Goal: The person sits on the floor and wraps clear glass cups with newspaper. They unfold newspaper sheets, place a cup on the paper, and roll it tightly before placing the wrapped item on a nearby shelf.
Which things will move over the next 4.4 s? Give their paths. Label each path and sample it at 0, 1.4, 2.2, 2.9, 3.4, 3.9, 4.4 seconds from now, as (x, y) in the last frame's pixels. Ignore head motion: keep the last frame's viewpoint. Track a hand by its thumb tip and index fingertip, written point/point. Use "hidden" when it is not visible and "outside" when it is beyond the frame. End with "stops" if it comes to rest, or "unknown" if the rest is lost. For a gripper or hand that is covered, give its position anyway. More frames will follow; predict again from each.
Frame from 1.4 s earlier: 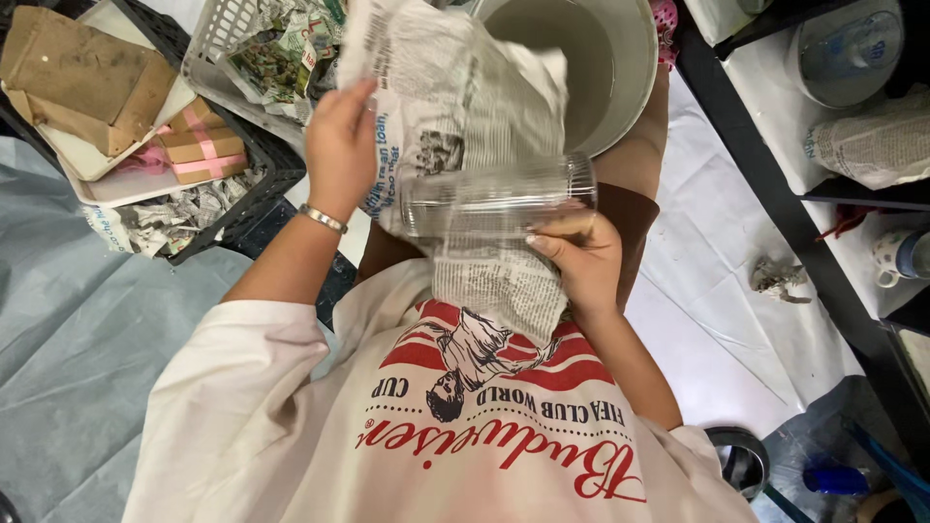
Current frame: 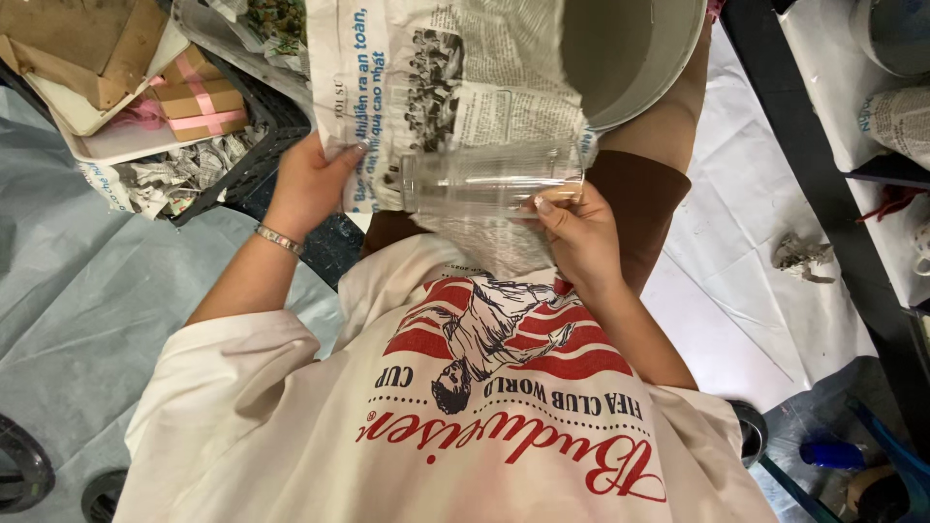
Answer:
clear glass cup: (491, 180) (488, 182) (505, 183) (502, 181) (483, 179) (475, 186) (460, 186)
newspaper sheet with blue headline: (450, 109) (480, 96) (486, 90) (484, 89) (466, 84) stops
left hand: (359, 149)/(361, 132) (356, 129)/(307, 69) (465, 211)/(495, 157) (466, 211)/(494, 155) (479, 228)/(488, 152) (438, 221)/(454, 162) (368, 92)/(346, 65)
right hand: (546, 205)/(545, 200) (540, 201)/(534, 193) (547, 265)/(561, 233) (557, 200)/(565, 192) (548, 160)/(534, 147) (540, 154)/(530, 142) (507, 163)/(503, 141)

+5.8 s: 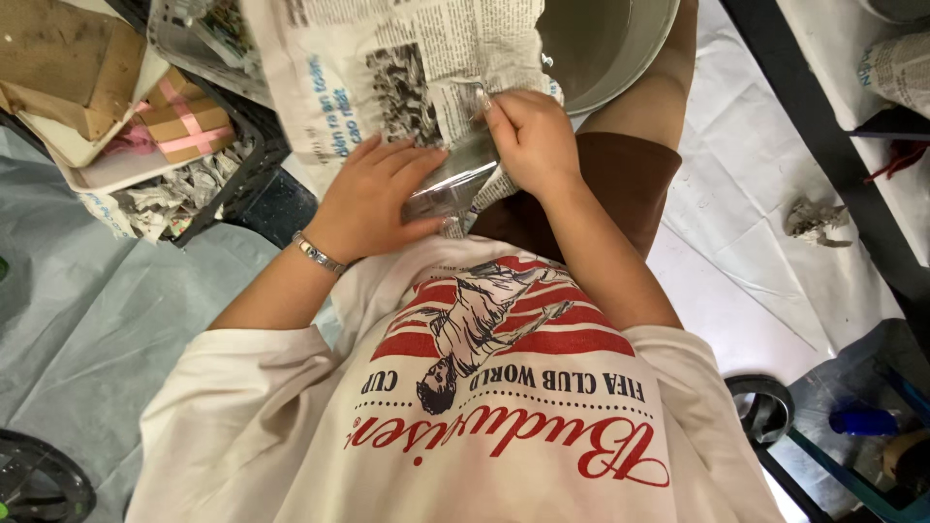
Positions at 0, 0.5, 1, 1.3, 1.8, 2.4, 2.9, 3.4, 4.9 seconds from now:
clear glass cup: (458, 174) (460, 179) (474, 191) (477, 191) (477, 194) (472, 183) (469, 164) (478, 151) (471, 146)
newspaper sheet with blue headline: (414, 90) (417, 92) (423, 103) (431, 109) (427, 113) (422, 106) (432, 105) (427, 114) (420, 91)
left hand: (438, 225)/(443, 155) (438, 233)/(449, 160) (428, 247)/(463, 187) (423, 245)/(465, 190) (420, 244)/(464, 185) (431, 233)/(460, 169) (424, 169)/(440, 137) (440, 195)/(446, 134) (449, 231)/(437, 127)
right hand: (488, 106)/(484, 112) (494, 124)/(505, 123) (515, 232)/(521, 148) (533, 258)/(556, 210) (562, 223)/(565, 217) (518, 257)/(524, 203) (492, 199)/(492, 132) (581, 219)/(574, 171) (555, 108)/(546, 116)

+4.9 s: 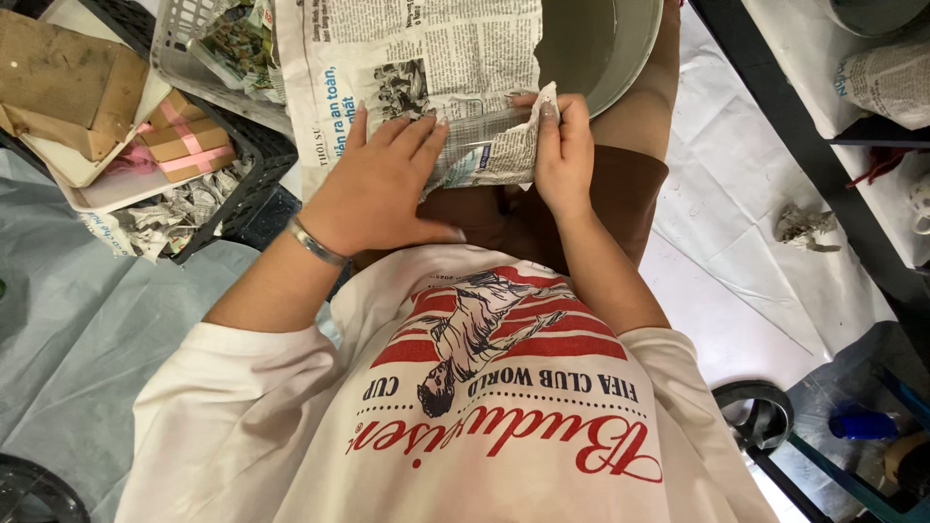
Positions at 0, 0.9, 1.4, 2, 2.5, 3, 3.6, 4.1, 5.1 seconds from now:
newspaper sheet with blue headline: (418, 90) (416, 112) (436, 147) (436, 146) (428, 160) (433, 146) stops
left hand: (448, 224)/(435, 123) (425, 174)/(444, 138) (389, 232)/(401, 181) (438, 243)/(444, 175) (443, 246)/(429, 177) (426, 224)/(431, 150) (424, 223)/(428, 147) (421, 221)/(423, 144) (434, 218)/(407, 145)
right hand: (547, 107)/(540, 114) (481, 194)/(483, 118) (489, 245)/(481, 169) (493, 230)/(487, 184) (487, 245)/(472, 159) (481, 187)/(471, 123) (543, 97)/(542, 103) (546, 106)/(530, 102) (468, 205)/(450, 147)

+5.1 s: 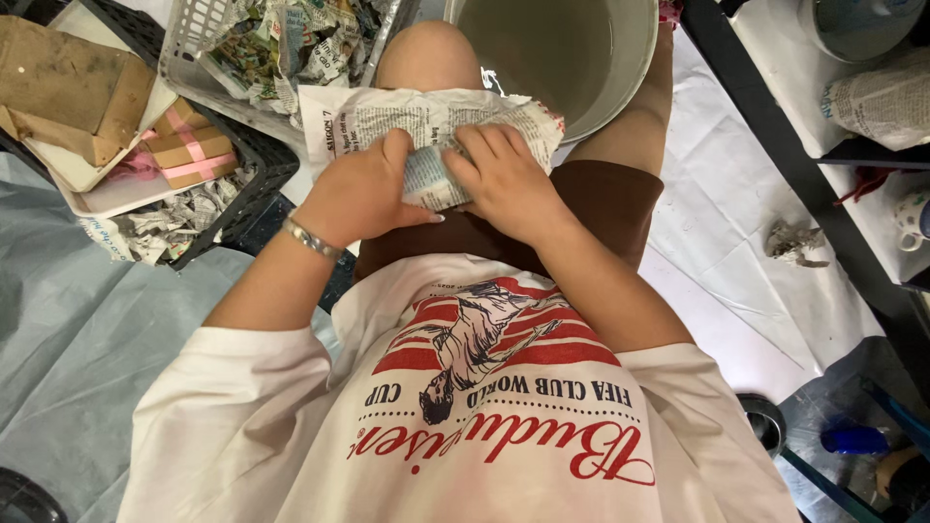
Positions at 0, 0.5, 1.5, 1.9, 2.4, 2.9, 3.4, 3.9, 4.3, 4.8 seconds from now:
newspaper sheet with blue headline: (433, 148) (430, 164) (438, 175) (501, 218) (575, 135) (599, 224) (540, 246) (541, 227) (554, 169) (543, 169)
left hand: (429, 221)/(400, 150) (420, 213)/(396, 150) (402, 206)/(419, 135) (435, 200)/(444, 160) (470, 270)/(509, 199) (521, 243)/(495, 158) (525, 268)/(512, 186) (511, 274)/(516, 191) (515, 218)/(492, 144) (513, 196)/(481, 141)
right hand: (462, 209)/(443, 151) (459, 214)/(422, 145) (474, 213)/(479, 152) (488, 199)/(477, 199) (587, 242)/(551, 99) (512, 225)/(569, 150) (580, 358)/(591, 272) (533, 341)/(582, 266) (517, 333)/(573, 295) (578, 174)/(604, 186)

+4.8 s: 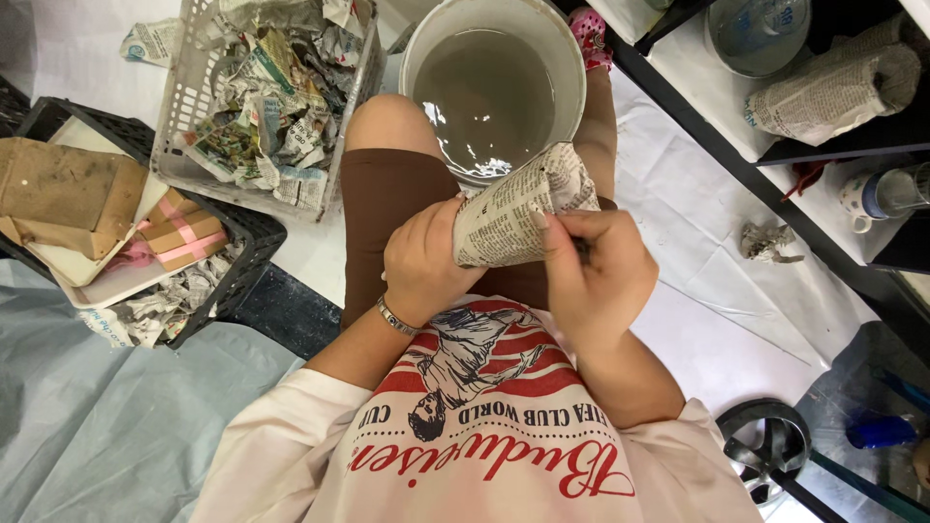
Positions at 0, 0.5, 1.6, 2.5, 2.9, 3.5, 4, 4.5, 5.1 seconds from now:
newspaper sheet with blue headline: (516, 215) (509, 250) (502, 214) (492, 235) (450, 231) (404, 160) (457, 146) (437, 186) (437, 202)
left hand: (493, 240)/(459, 195) (489, 256)/(476, 209) (475, 254)/(460, 194) (462, 254)/(457, 198) (422, 216)/(443, 189) (409, 223)/(442, 190) (475, 248)/(426, 178) (467, 216)/(422, 166) (475, 221)/(439, 178)
right hand: (546, 218)/(569, 226) (536, 308)/(517, 272) (524, 233)/(574, 201) (539, 254)/(541, 232) (528, 304)/(512, 171) (419, 244)/(429, 164) (401, 220)/(432, 162) (442, 246)/(445, 180) (440, 207)/(414, 166)

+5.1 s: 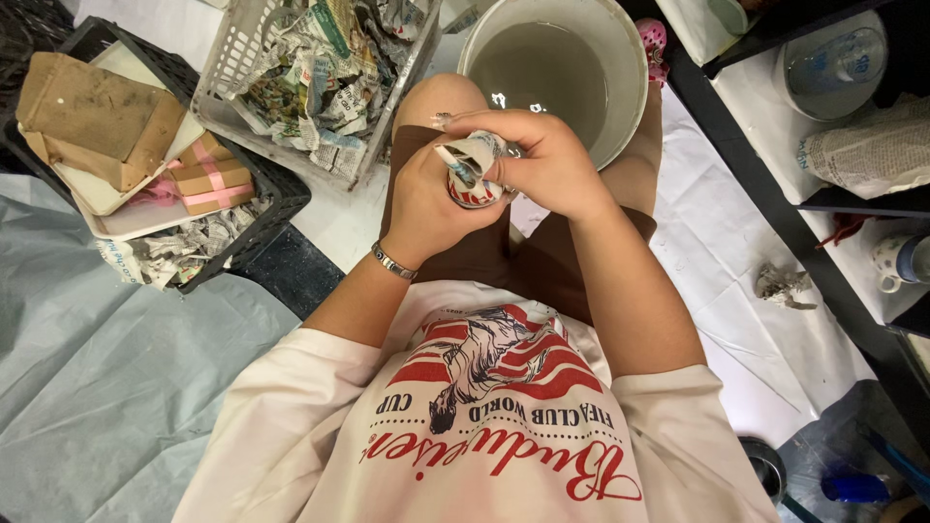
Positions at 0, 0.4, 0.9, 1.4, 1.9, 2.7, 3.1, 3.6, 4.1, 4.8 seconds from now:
newspaper sheet with blue headline: (474, 169) (466, 173) (474, 181) (494, 167) (481, 167) (481, 159) (487, 179) stops
left hand: (507, 195)/(480, 145) (498, 195)/(470, 148) (497, 176)/(471, 134) (510, 186)/(475, 142) (501, 175)/(482, 139) (503, 195)/(460, 106) (505, 193)/(455, 147) (507, 188)/(475, 139) (511, 200)/(505, 165) (470, 213)/(454, 126)
right hand: (476, 173)/(458, 127) (490, 176)/(453, 139) (437, 189)/(464, 143) (485, 155)/(508, 109) (467, 183)/(488, 120) (466, 187)/(455, 156) (474, 183)/(481, 148) (480, 178)/(504, 103) (471, 198)/(458, 159) (536, 165)/(545, 148)

